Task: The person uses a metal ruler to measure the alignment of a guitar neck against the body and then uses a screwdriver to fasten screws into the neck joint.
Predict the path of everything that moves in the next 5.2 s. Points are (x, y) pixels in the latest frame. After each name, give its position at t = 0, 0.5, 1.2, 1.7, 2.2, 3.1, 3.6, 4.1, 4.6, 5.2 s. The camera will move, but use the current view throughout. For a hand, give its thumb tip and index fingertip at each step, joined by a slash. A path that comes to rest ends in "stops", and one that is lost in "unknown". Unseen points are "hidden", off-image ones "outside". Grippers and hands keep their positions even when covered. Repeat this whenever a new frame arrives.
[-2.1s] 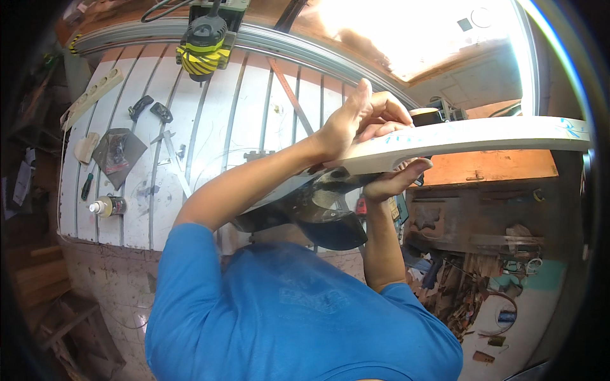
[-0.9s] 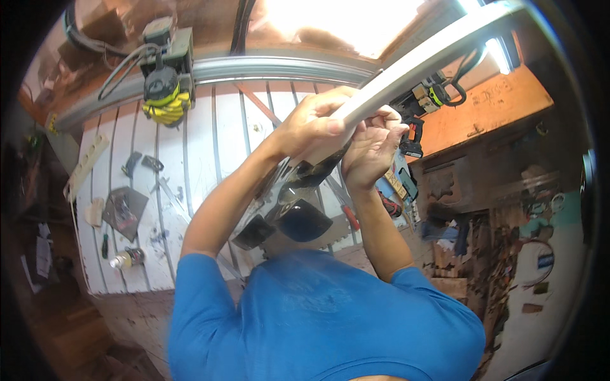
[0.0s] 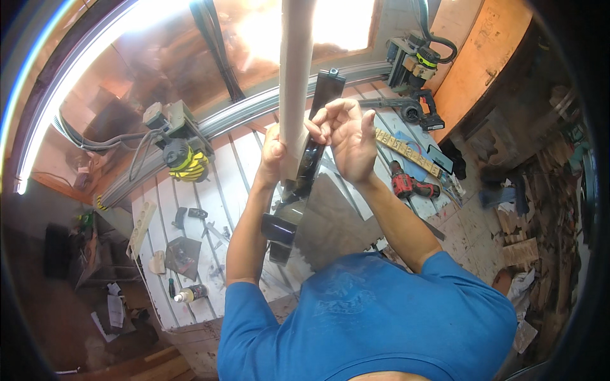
pale wooden guitar neck: (296, 48) (299, 50) (315, 53) (285, 55) (276, 60) (222, 56) (223, 44) (228, 44) (244, 40) (244, 40)
silver and black pen: hidden hidden hidden hidden hidden (370, 195) (370, 195) (370, 195) (376, 187) (320, 157)
left hand: (277, 151)/(317, 136) (277, 148)/(320, 133) (285, 144)/(330, 132) (269, 143)/(318, 122) (264, 144)/(314, 118) (250, 144)/(290, 114) (251, 145)/(292, 114) (245, 144)/(294, 110) (250, 146)/(300, 107) (251, 145)/(297, 103)
right hand: (379, 110)/(330, 109) (321, 157)/(330, 126) (381, 177)/(371, 148) (439, 378)/outside outside (395, 202)/(395, 202) (380, 204)/(384, 202) (378, 205)/(381, 200) (380, 192)/(382, 187) (335, 173)/(325, 153)

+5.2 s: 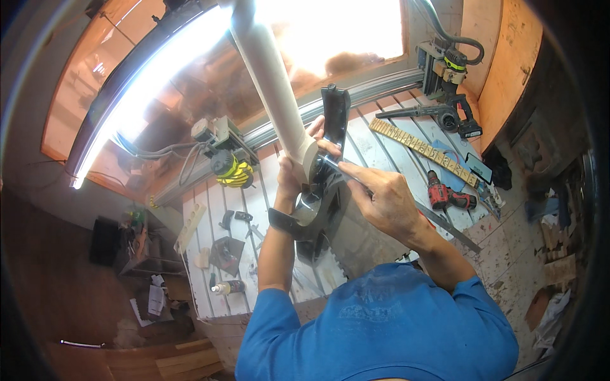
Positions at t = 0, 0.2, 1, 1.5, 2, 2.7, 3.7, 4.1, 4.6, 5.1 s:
pale wooden guitar neck: (265, 69) (265, 69) (259, 74) (258, 74) (246, 73) (242, 71) (239, 66) (236, 67) (235, 66) (228, 71)
glossy black and blue guitar body: (322, 198) (322, 200) (322, 201) (321, 201) (323, 204) (323, 201) (325, 201) (324, 203) (326, 203) (336, 191)
silver and black pen: (341, 170) (338, 168) (328, 181) (330, 179) (325, 190) (328, 179) (330, 171) (326, 182) (353, 172) (360, 152)
left hand: (276, 160)/(322, 120) (277, 162)/(325, 121) (276, 159)/(319, 120) (274, 159)/(320, 121) (269, 162)/(316, 121) (272, 160)/(316, 123) (272, 158)/(309, 119) (271, 158)/(310, 119) (274, 157)/(308, 119) (287, 135)/(287, 115)
right hand: (354, 184)/(345, 166) (352, 181)/(341, 163) (341, 198)/(332, 175) (342, 196)/(333, 173) (338, 205)/(329, 183) (344, 192)/(332, 174) (345, 182)/(333, 167) (342, 192)/(329, 175) (363, 179)/(352, 161) (368, 162)/(356, 146)

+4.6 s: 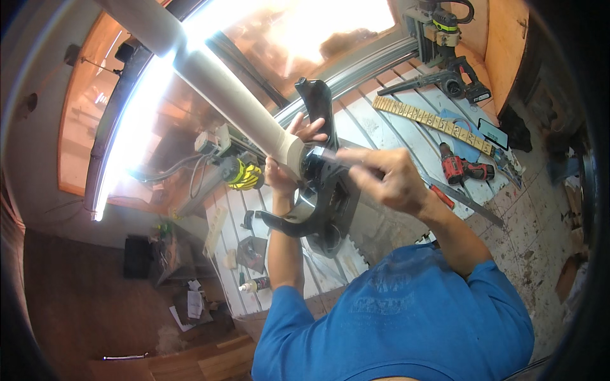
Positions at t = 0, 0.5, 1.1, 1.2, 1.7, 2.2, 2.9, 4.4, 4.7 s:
pale wooden guitar neck: (212, 81) (204, 89) (169, 127) (159, 132) (147, 141) (140, 148) (154, 130) (158, 135) (148, 142)
glossy black and blue guitar body: (327, 195) (335, 182) (318, 189) (319, 190) (314, 177) (310, 178) (320, 173) (319, 173) (314, 180)
silver and black pen: (348, 162) (356, 137) (364, 119) (362, 127) (347, 168) (344, 169) (338, 141) (334, 139) (342, 139)
left hand: (266, 161)/(299, 113) (272, 138)/(275, 114) (309, 193)/(287, 165) (304, 198)/(283, 171) (306, 199)/(285, 177) (297, 207)/(280, 188) (312, 191)/(300, 175) (311, 192)/(299, 177) (309, 200)/(293, 181)
right hand: (357, 168)/(344, 151) (364, 149)/(349, 133) (381, 136)/(348, 127) (353, 129)/(345, 138) (333, 171)/(325, 155) (329, 173)/(323, 154) (329, 140)/(320, 146) (325, 134)/(313, 145) (334, 136)/(322, 144)

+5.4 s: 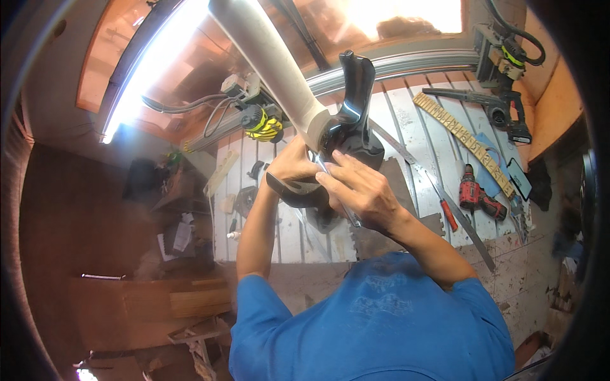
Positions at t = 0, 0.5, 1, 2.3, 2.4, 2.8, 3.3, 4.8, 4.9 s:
pale wooden guitar neck: (262, 48) (281, 39) (281, 38) (267, 39) (258, 44) (265, 44) (239, 22) (222, 271) (220, 281)
glossy black and blue guitar body: (338, 162) (344, 160) (343, 160) (341, 165) (343, 164) (344, 161) (340, 166) (391, 221) (388, 219)
silver and black pen: (335, 189) (325, 190) (325, 189) (437, 193) (443, 184) (450, 166) hidden hidden hidden
left hand: (331, 170)/(336, 128) (334, 169)/(340, 129) (337, 170)/(339, 132) (322, 152)/(324, 117) (301, 126)/(309, 97) (285, 61)/(306, 56) (286, 69)/(309, 68) (190, 270)/(207, 253) (192, 281)/(208, 265)
right hand: (333, 194)/(324, 174) (331, 191)/(322, 170) (331, 191)/(323, 170) (439, 184)/(436, 173) (443, 184)/(441, 178) (444, 168)/(445, 166) (342, 81)/(349, 57) (451, 207)/(460, 200) (458, 209)/(465, 199)

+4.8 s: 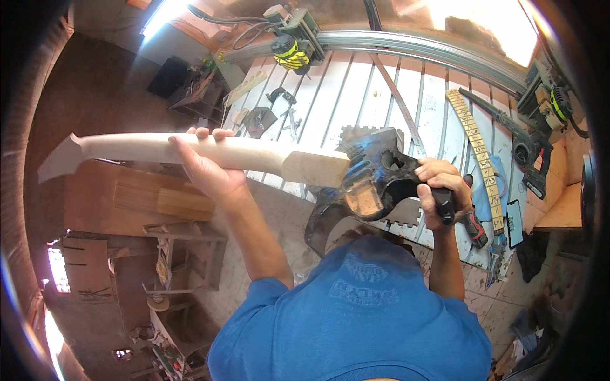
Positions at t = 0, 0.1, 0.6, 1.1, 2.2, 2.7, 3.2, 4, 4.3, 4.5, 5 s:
pale wooden guitar neck: (195, 150) (192, 160) (211, 190) (238, 202) (237, 222) (238, 232) (245, 245) (260, 320) (265, 354) (267, 366) outside
left hand: (170, 139)/(191, 133) (169, 151)/(189, 145) (191, 186)/(205, 180) (207, 199)/(221, 194) (216, 217)/(230, 212) (221, 228)/(235, 223) (230, 239)/(243, 234) (246, 319)/(253, 314) (255, 352)/(263, 346) (257, 366)/(265, 359) outside
right hand: (421, 184)/(432, 181) (429, 192)/(440, 186) (457, 227)/(466, 217) (450, 236)/(452, 230) (442, 223)/(439, 217) (430, 221)/(441, 220) (384, 238)/(392, 224) (340, 291)/(331, 279) (346, 312)/(332, 294) (338, 335)/(319, 314) (320, 374)/(306, 357)

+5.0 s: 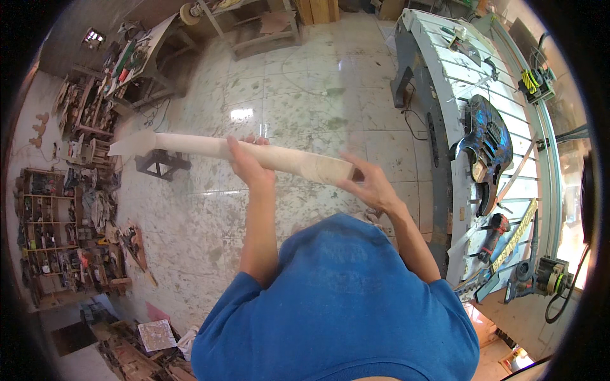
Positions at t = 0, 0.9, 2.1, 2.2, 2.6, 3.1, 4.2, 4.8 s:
pale wooden guitar neck: (234, 150) (192, 189) (220, 182) (217, 183) (204, 177) (172, 171) (123, 164) (109, 169)
left hand: (230, 138)/(238, 141) (187, 172)/(195, 176) (220, 170)/(229, 170) (218, 171)/(227, 172) (215, 163)/(221, 161) (176, 149)/(183, 146) (114, 173)/(120, 166) (101, 179)/(105, 169)
right hand: (341, 179)/(344, 151) (283, 197)/(281, 173) (308, 166)/(304, 179) (304, 166)/(301, 177) (290, 137)/(288, 144) (233, 106)/(236, 112) (143, 144)/(140, 136) (127, 144)/(126, 143)

